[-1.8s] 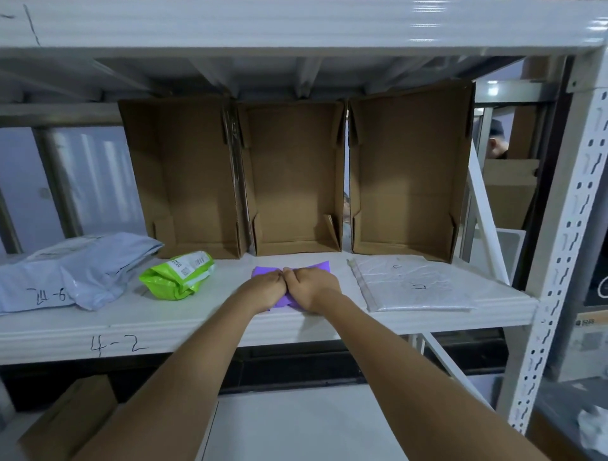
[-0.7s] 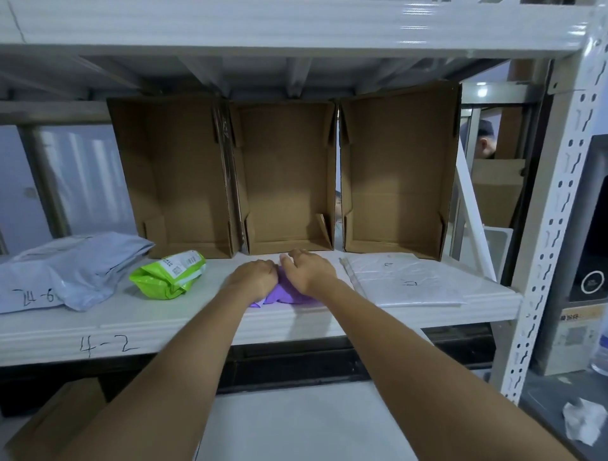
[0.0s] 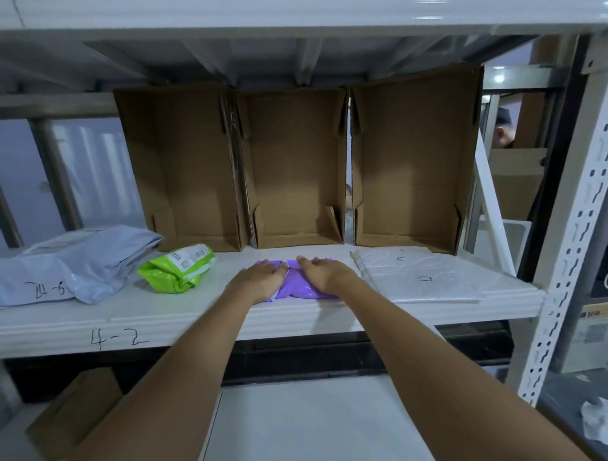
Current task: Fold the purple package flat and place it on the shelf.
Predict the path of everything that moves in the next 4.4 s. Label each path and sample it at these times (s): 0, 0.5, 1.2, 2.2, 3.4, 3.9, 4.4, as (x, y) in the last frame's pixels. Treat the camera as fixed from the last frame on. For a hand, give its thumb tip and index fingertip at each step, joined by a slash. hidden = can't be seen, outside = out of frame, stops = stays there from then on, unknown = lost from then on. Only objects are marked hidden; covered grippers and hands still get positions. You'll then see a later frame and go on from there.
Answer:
purple mailer package: (295, 281) (291, 280) (288, 270) (282, 282) stops
left hand: (282, 261)/(275, 263) (284, 285)/(275, 268) (262, 272)/(265, 278) (253, 280)/(242, 275) (295, 281)/(284, 256) (296, 279)/(269, 263) (286, 280)/(264, 261)
right hand: (299, 255)/(312, 262) (302, 284)/(313, 267) (303, 290)/(313, 275) (316, 271)/(329, 281) (281, 266)/(285, 260) (292, 265)/(303, 263) (296, 266)/(309, 263)

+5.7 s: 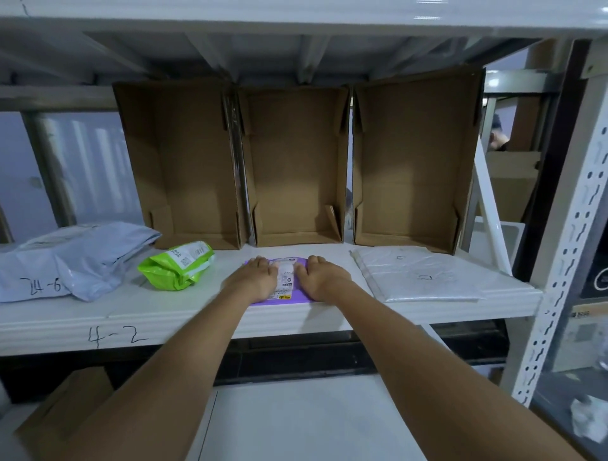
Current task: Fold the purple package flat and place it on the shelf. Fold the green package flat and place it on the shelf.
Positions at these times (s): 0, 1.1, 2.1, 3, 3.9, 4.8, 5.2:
purple mailer package: (287, 281) (292, 275) (390, 263) (412, 263) stops
green mailer package: (177, 265) (177, 265) (177, 265) (177, 265) (180, 268) (247, 255) (261, 261)
left hand: (270, 264)/(262, 257) (254, 269)/(238, 263) (365, 255)/(354, 254) (313, 241)/(298, 235) (155, 254)/(151, 256) (203, 244)/(210, 238) (226, 265)/(232, 257)
right hand: (296, 262)/(310, 261) (325, 253)/(327, 250) (437, 253)/(426, 248) (359, 245)/(364, 240) (193, 263)/(205, 262) (273, 249)/(268, 253) (284, 276)/(288, 274)

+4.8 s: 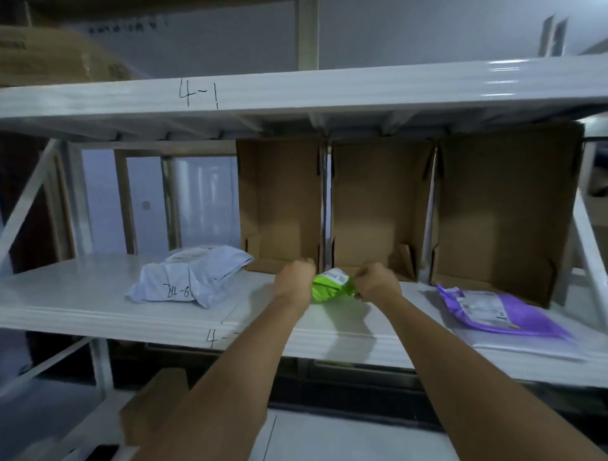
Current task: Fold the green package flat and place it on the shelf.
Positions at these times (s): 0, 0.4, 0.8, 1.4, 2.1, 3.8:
green mailer package: (332, 285) (343, 292) (329, 295) (336, 296) (344, 293) (360, 313)
left hand: (297, 272)/(302, 267) (314, 291)/(318, 285) (300, 304)/(304, 303) (314, 284)/(307, 290) (323, 252)/(318, 254) (349, 290)/(335, 289)
right hand: (356, 282)/(350, 285) (364, 309)/(369, 307) (374, 292)/(377, 309) (354, 297)/(360, 296) (370, 323)/(384, 311) (380, 292)/(391, 300)

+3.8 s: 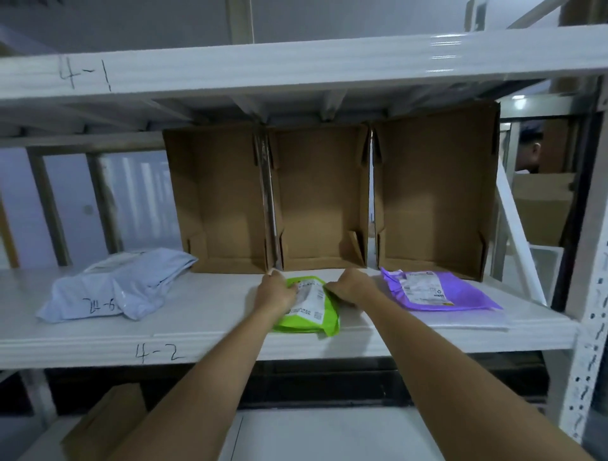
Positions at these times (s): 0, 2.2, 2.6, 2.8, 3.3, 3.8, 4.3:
right hand: (325, 282)/(339, 289) (295, 272)/(300, 283) (301, 271)/(303, 285) (303, 272)/(306, 284) (308, 287)/(308, 282) (307, 285)/(308, 285) (305, 291)/(311, 288)

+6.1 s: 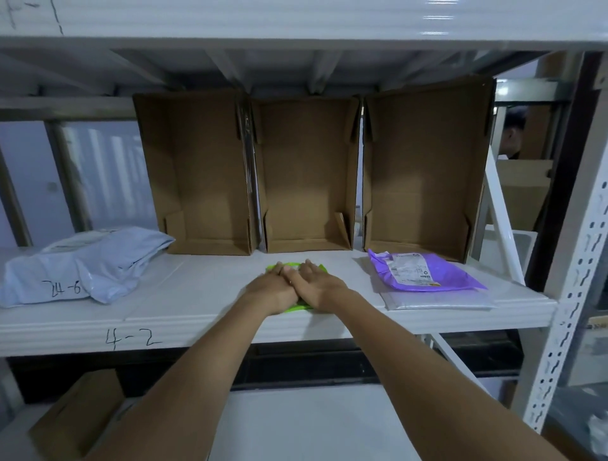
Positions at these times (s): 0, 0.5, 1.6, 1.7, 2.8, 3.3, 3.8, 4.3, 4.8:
left hand: (307, 282)/(302, 266) (301, 280)/(298, 268) (296, 277)/(296, 271) (296, 277)/(297, 271) (291, 282)/(288, 278) (301, 281)/(296, 268) (300, 281)/(295, 272) (269, 263)/(256, 266) (270, 273)/(267, 275)
right hand: (284, 266)/(299, 263) (284, 274)/(296, 264) (286, 261)/(295, 267) (286, 262)/(296, 268) (277, 260)/(281, 268) (281, 260)/(288, 266) (282, 261)/(291, 268) (316, 252)/(327, 260) (316, 268)/(318, 270)

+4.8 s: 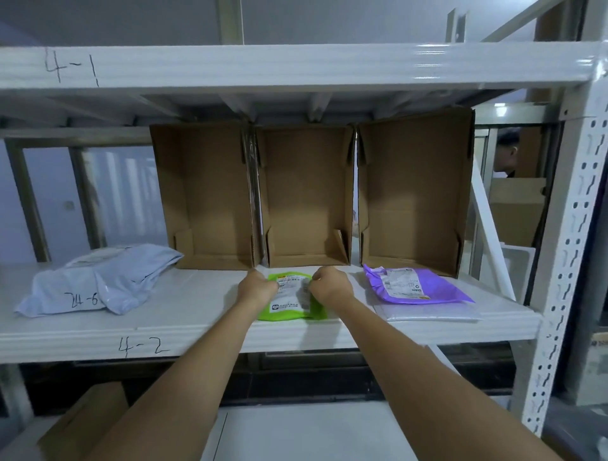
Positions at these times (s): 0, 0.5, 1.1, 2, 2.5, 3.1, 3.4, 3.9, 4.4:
green mailer package: (292, 296) (287, 294) (279, 281) (307, 298) (304, 303) stops
left hand: (270, 287)/(267, 289) (275, 291)/(269, 288) (260, 269)/(273, 270) (287, 263)/(287, 266) (312, 293)/(305, 272) (311, 290)/(308, 280) (316, 292)/(311, 277) (314, 293)/(313, 287) (314, 293)/(309, 291)
right hand: (312, 282)/(315, 284) (293, 286)/(295, 279) (278, 260)/(290, 267) (321, 262)/(331, 255) (296, 277)/(301, 273) (297, 273)/(299, 282) stops

